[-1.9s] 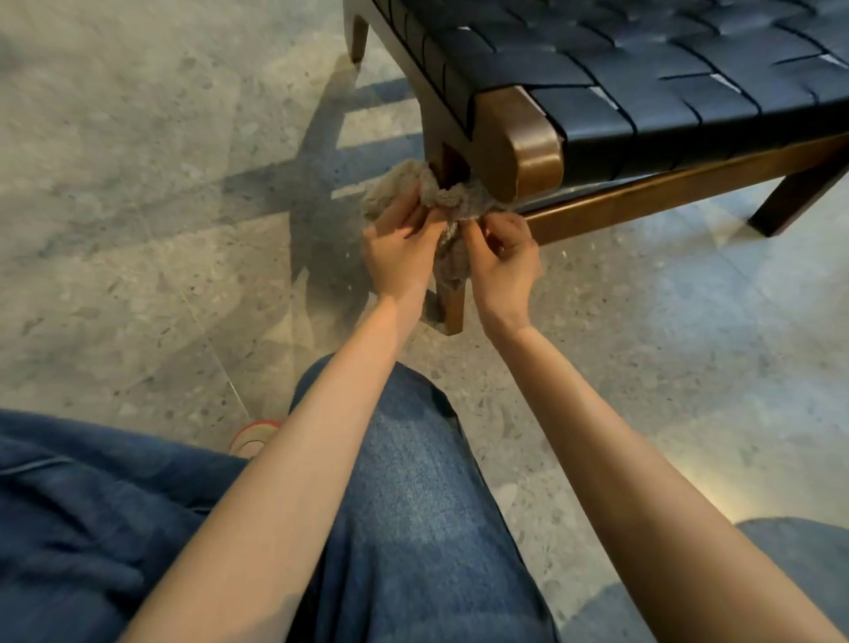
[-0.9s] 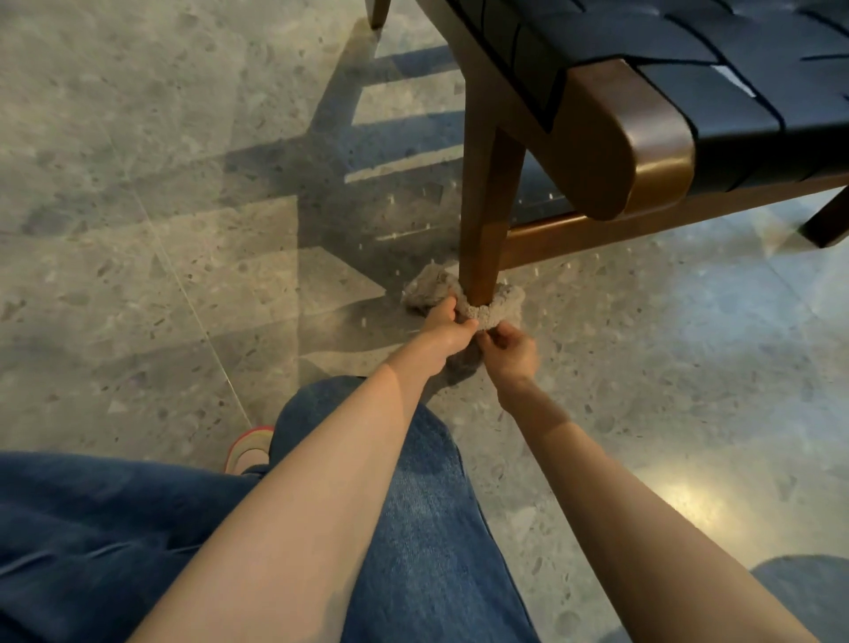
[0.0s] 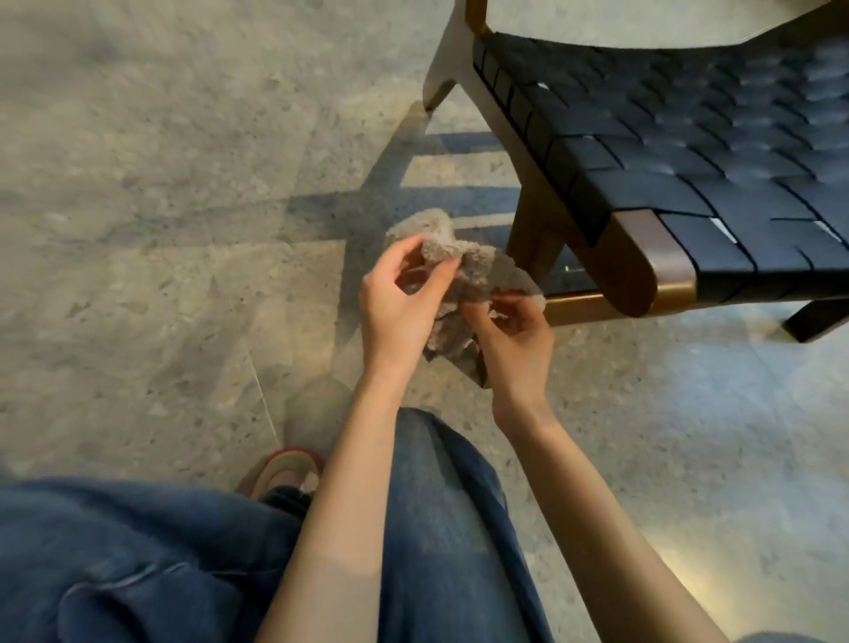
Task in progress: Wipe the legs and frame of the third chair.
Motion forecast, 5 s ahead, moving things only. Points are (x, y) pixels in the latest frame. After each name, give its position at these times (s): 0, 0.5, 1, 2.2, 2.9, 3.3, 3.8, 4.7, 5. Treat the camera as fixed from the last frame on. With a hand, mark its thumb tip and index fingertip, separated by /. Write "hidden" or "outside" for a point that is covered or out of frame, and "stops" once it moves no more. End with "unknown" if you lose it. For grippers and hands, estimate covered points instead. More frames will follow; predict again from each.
gray fluffy cleaning cloth: (462, 274) outside hidden hidden outside outside outside (430, 76) (428, 97)
left hand: (453, 258)/(437, 229) outside unknown
right hand: (466, 301)/(479, 292) outside unknown

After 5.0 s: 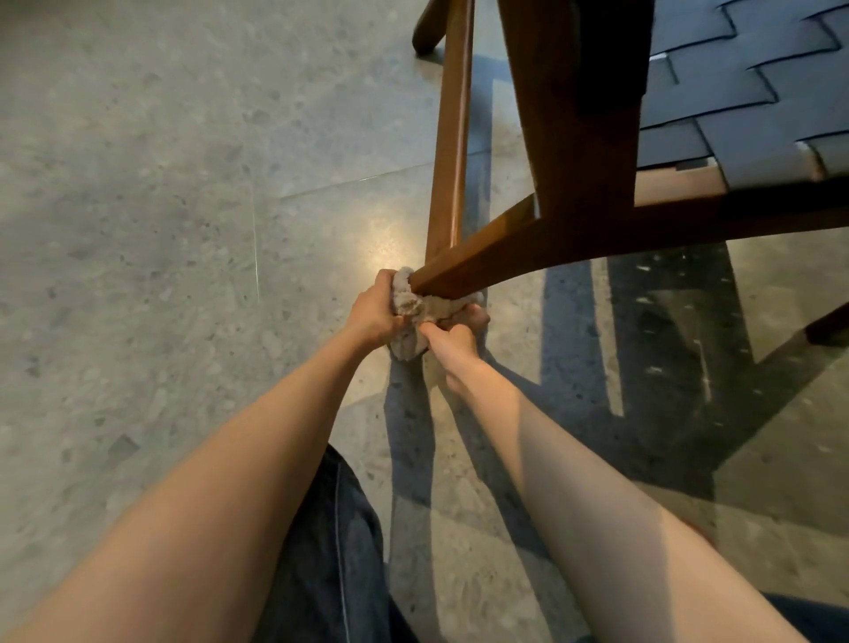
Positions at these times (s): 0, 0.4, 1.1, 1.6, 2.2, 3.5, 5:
gray fluffy cleaning cloth: (424, 309) (454, 278) (611, 236) (724, 189) outside outside outside
left hand: (419, 312)/(402, 276) (453, 283)/(450, 274) (620, 279)/(606, 222) (700, 231)/(730, 148) outside outside outside
right hand: (422, 324)/(435, 325) (459, 310)/(473, 287) (644, 277)/(711, 241) (751, 248)/(812, 231) outside outside outside

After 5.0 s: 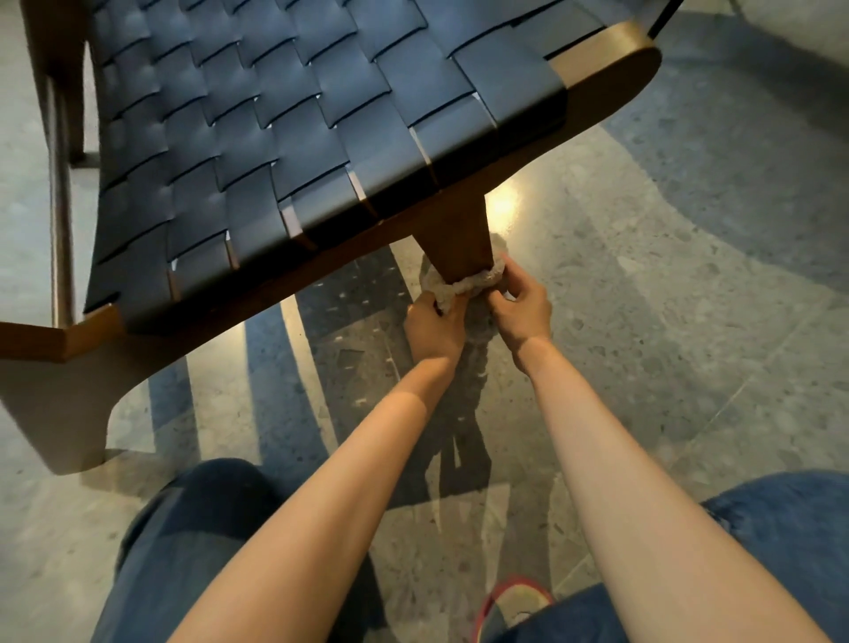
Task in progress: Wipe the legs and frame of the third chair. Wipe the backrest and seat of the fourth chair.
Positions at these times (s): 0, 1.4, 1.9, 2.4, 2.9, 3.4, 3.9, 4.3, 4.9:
gray fluffy cleaning cloth: (467, 285) (409, 336) hidden hidden hidden hidden hidden hidden hidden
left hand: (459, 287)/(450, 294) (370, 343)/(368, 324) unknown
right hand: (491, 297)/(493, 256) (426, 380)/(478, 315) unknown

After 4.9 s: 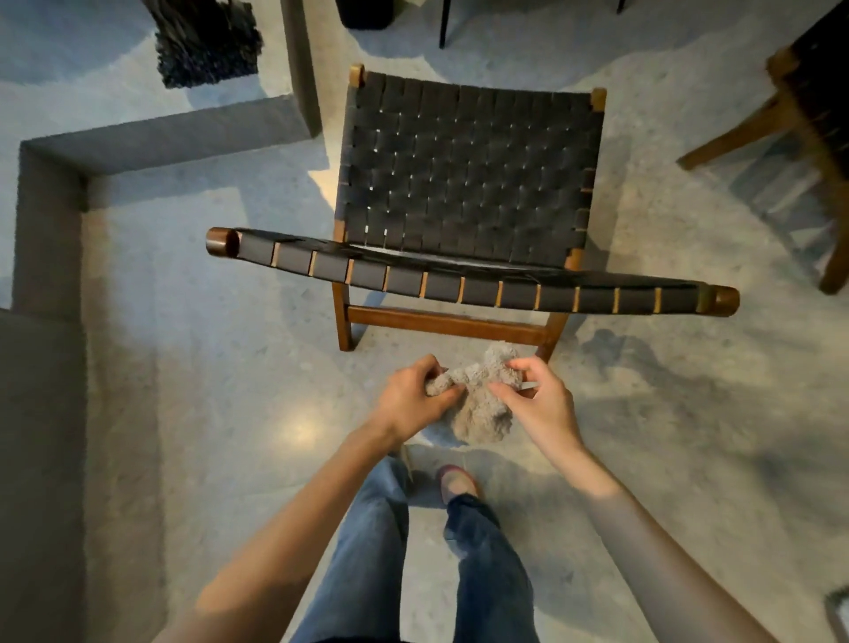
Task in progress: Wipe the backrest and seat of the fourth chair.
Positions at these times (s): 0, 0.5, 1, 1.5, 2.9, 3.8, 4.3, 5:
gray fluffy cleaning cloth: (482, 392) (462, 368) (477, 340) (468, 363) (603, 300) (572, 280) (555, 283) (579, 293)
left hand: (461, 387)/(448, 383) (454, 355)/(447, 352) (470, 332)/(471, 327) (483, 343)/(487, 345) (497, 288)/(539, 282) (504, 269)/(541, 274) (497, 277)/(536, 278) (481, 281)/(521, 280)
right hand: (488, 381)/(502, 363) (472, 353)/(483, 344) (492, 337)/(501, 332) (467, 366)/(500, 325) (597, 296)/(637, 295) (570, 279)/(600, 273) (554, 287)/(585, 279) (589, 292)/(633, 289)

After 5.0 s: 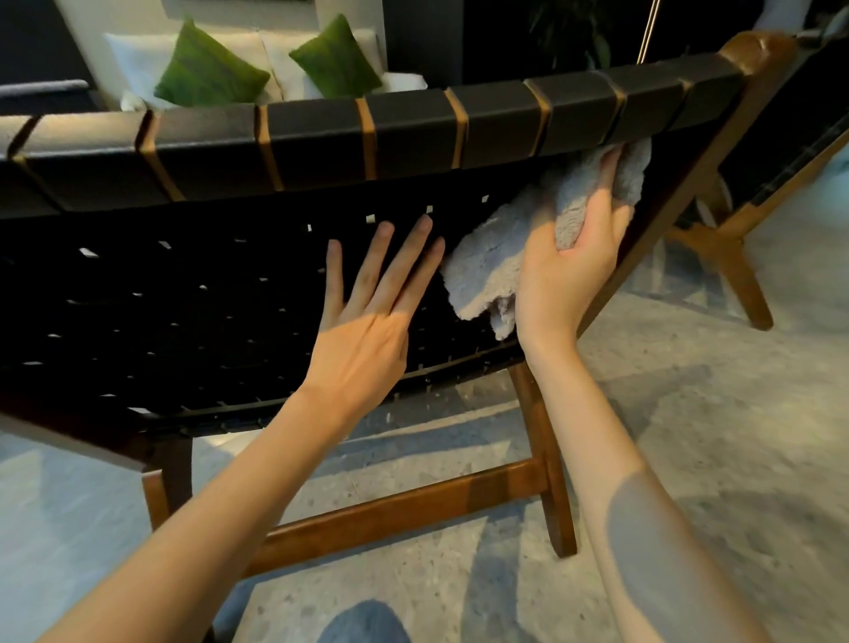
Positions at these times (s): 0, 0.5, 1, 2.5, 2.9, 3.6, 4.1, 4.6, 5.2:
gray fluffy cleaning cloth: (537, 232) (502, 322) (487, 357) (468, 367) (477, 258) (454, 277) (451, 370) (420, 242) (424, 321)
left hand: (377, 310)/(431, 233) (382, 312)/(442, 256) (389, 317)/(443, 258) (363, 317)/(404, 268) (352, 316)/(354, 245) (336, 307)/(345, 237) (327, 327)/(363, 272) (297, 336)/(300, 271) (289, 330)/(309, 272)
right hand: (551, 203)/(610, 166) (508, 318)/(542, 288) (500, 359)/(523, 335) (479, 362)/(500, 346) (531, 237)/(548, 197) (442, 277)/(483, 251) (474, 352)/(490, 346) (426, 205)/(499, 183) (424, 317)/(466, 298)

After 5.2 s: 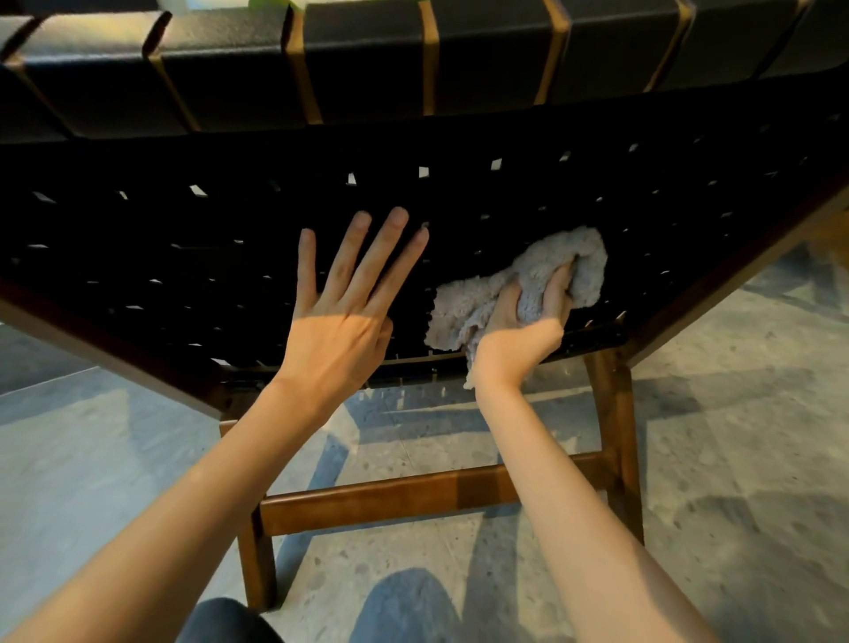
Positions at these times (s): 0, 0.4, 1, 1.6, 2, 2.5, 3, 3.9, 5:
gray fluffy cleaning cloth: (515, 294) (492, 353) (476, 209) (477, 299) (468, 363) (453, 322) (450, 234) (158, 225) (202, 331)
left hand: (377, 293)/(413, 229) (376, 289)/(411, 232) (347, 298)/(342, 245) (348, 305)/(351, 236) (354, 313)/(358, 248) (338, 321)/(348, 252) (301, 310)/(277, 214) (70, 313)/outside (101, 385)/outside
right hand: (517, 289)/(565, 272) (531, 337)/(531, 330) (506, 163)/(599, 158) (488, 294)/(534, 281) (480, 351)/(516, 331) (475, 305)/(526, 285) (460, 206)/(545, 151) (152, 266)/(115, 177) (204, 364)/(180, 323)

